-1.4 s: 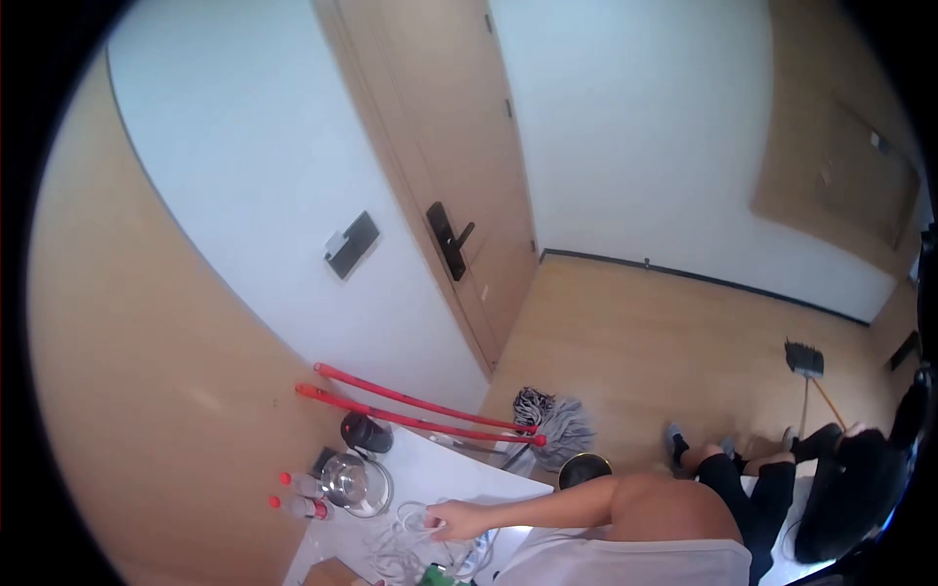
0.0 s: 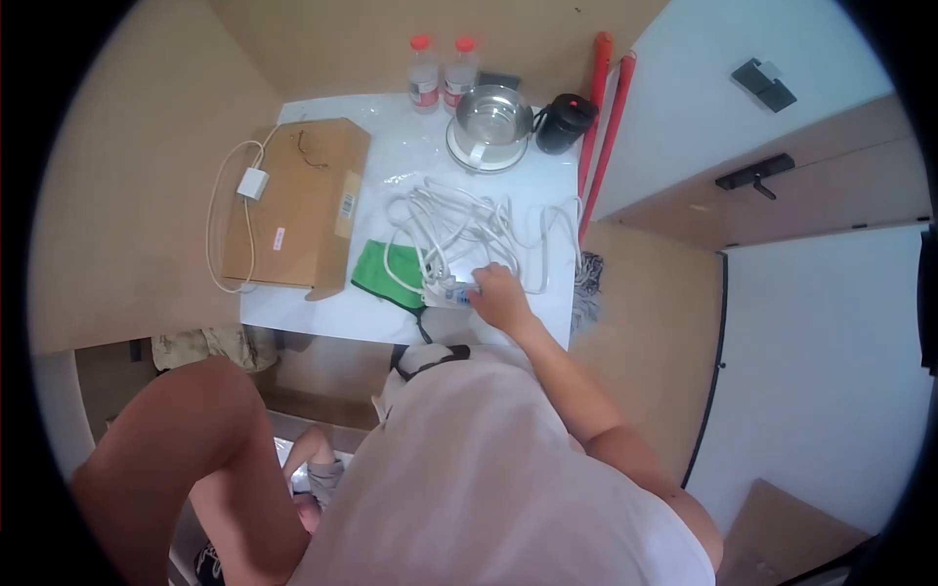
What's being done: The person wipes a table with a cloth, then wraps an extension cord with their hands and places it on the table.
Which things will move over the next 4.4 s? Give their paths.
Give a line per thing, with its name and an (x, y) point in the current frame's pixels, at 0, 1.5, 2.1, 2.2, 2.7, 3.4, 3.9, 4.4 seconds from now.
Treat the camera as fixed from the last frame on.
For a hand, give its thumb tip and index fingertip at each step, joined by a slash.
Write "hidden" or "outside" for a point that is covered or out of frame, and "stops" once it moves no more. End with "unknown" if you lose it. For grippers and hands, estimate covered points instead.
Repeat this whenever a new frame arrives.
white extension cord with power strip: (462, 249) (425, 218) (401, 259) (401, 258) (410, 207) (459, 201) (490, 206) (490, 217)
right hand: (474, 296)/(479, 287) (433, 336)/(420, 322) (497, 266)/(494, 255) (503, 264)/(499, 252) (588, 199)/(572, 217) (532, 197)/(501, 225) (745, 227)/(686, 245) (701, 253)/(636, 299)

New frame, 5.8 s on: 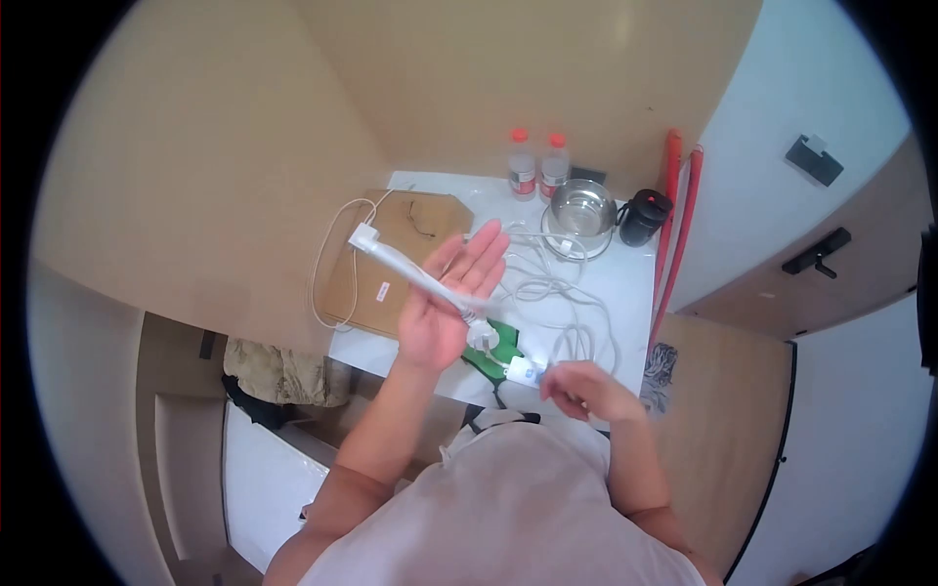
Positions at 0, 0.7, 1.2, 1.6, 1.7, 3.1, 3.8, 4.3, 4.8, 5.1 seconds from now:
white extension cord with power strip: (491, 305) (503, 310) (490, 328) (502, 301) (486, 301) (478, 313) (517, 318) (506, 293) (534, 307) (554, 308)
left hand: (403, 260)/(454, 227) (465, 269)/(503, 280) (495, 294)/(528, 301) (509, 321)/(516, 347) (481, 295)/(494, 331) (453, 259)/(451, 276) (549, 371)/(544, 362) (527, 330)/(530, 305) (533, 314)/(536, 279) (535, 309)/(537, 273)
right hand: (555, 372)/(544, 396) (528, 349)/(561, 302) (496, 383)/(495, 358) (521, 371)/(500, 392) (525, 365)/(506, 387) (576, 367)/(585, 359) (563, 310)/(565, 302) (558, 322)/(548, 304) (528, 349)/(554, 287) (526, 351)/(543, 305)

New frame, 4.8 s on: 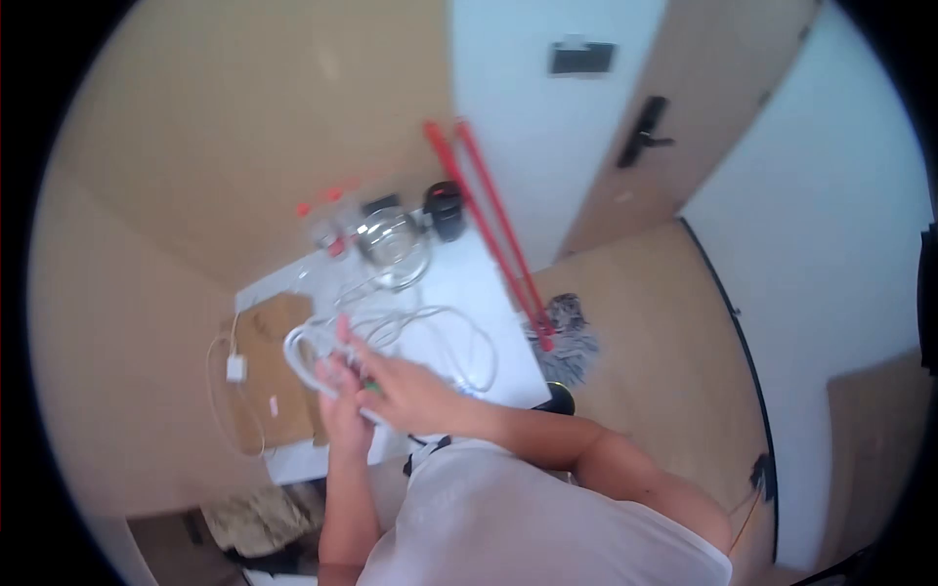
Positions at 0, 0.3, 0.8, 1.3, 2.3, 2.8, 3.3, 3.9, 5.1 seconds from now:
white extension cord with power strip: (344, 359) (366, 348) (313, 371) (275, 386) (310, 380) (323, 375) (324, 375) (284, 385) (270, 385)
left hand: (340, 366)/(340, 333) (345, 360)/(339, 327) (279, 356)/(309, 376) (222, 361)/(245, 364) (316, 411)/(342, 414) (337, 386)/(353, 414) (339, 382)/(355, 407) (242, 373)/(265, 382) (240, 367)/(239, 364)
right hand: (359, 395)/(351, 332) (362, 398)/(359, 351) (377, 367)/(378, 377) (389, 412)/(395, 400) (375, 349)/(380, 352) (376, 348)/(380, 361) (367, 370)/(359, 354) (368, 391)/(367, 388) (367, 382)/(365, 374)

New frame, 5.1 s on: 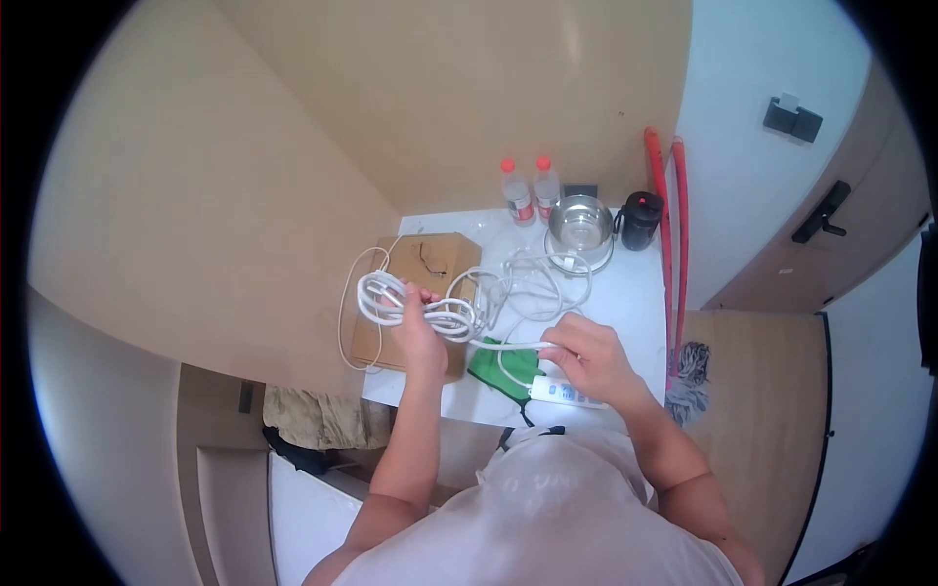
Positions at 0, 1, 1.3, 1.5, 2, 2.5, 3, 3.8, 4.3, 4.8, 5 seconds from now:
white extension cord with power strip: (440, 315) (493, 339) (495, 345) (514, 349) (471, 337) (443, 335) (417, 322) (452, 335) (448, 339) (413, 320) (418, 316)
left hand: (409, 286)/(407, 282) (487, 372)/(527, 347) (496, 387)/(532, 351) (528, 392)/(550, 363) (471, 332)/(486, 325) (403, 313)/(438, 305) (368, 305)/(393, 284) (423, 308)/(458, 318) (421, 309)/(435, 302) (382, 281)/(393, 284) (403, 277)/(411, 282)
right hand: (546, 352)/(547, 345) (520, 329)/(535, 308) (532, 333)/(539, 330) (537, 327)/(541, 327) (531, 330)/(525, 309) (538, 363)/(523, 383) (536, 363)/(544, 381) (536, 344)/(534, 333) (525, 360)/(524, 364) (550, 351)/(559, 349) (551, 361)/(563, 354)

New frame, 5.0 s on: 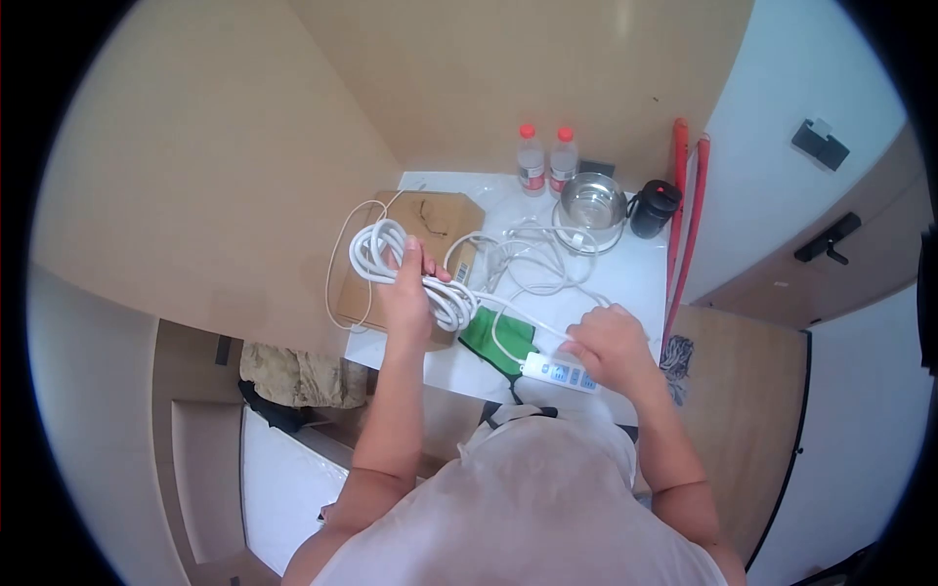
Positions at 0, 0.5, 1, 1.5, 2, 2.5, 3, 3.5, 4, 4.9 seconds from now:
white extension cord with power strip: (425, 284) (509, 301) (511, 319) (504, 328) (507, 308) (496, 308) (483, 306) (507, 320) (481, 322) (378, 338)
left hand: (412, 238)/(419, 245) (533, 303)/(534, 292) (545, 363)/(547, 316) (522, 345)/(539, 326) (531, 351)/(534, 330) (522, 333)/(528, 317) (503, 320)/(506, 299) (524, 353)/(540, 315) (485, 320)/(500, 290) (345, 319)/(361, 271)
right hand: (564, 347)/(578, 341) (529, 356)/(542, 342) (538, 339)/(524, 331) (570, 357)/(571, 344) (463, 434)/(466, 431) (634, 553)/(679, 566) (530, 360)/(531, 314) (566, 313)/(559, 288) (538, 347)/(541, 297) (533, 342)/(533, 334)

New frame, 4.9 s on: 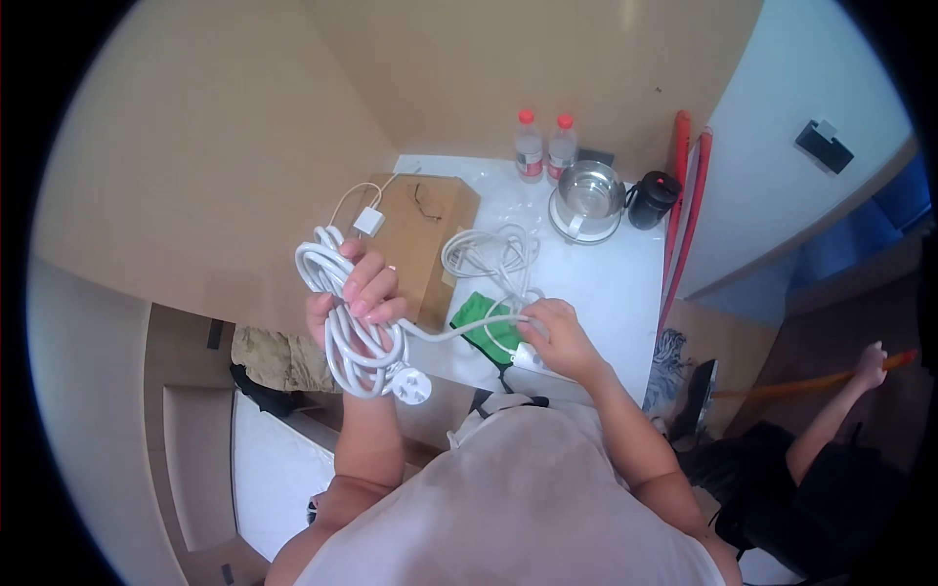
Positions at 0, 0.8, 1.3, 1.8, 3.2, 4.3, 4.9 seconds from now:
white extension cord with power strip: (363, 319) (394, 307) (391, 307) (391, 306) (428, 297) (415, 299) (469, 299)
left hand: (327, 297)/(345, 249) (367, 284)/(401, 235) (365, 283)/(395, 236) (366, 285)/(396, 237) (401, 277)/(440, 235) (393, 282)/(428, 240) (473, 292)/(479, 280)
right hand: (523, 329)/(523, 320) (540, 339)/(543, 332) (536, 340)/(541, 334) (536, 341)/(541, 337) (613, 433)/(612, 435) (640, 433)/(646, 432) (524, 350)/(520, 341)

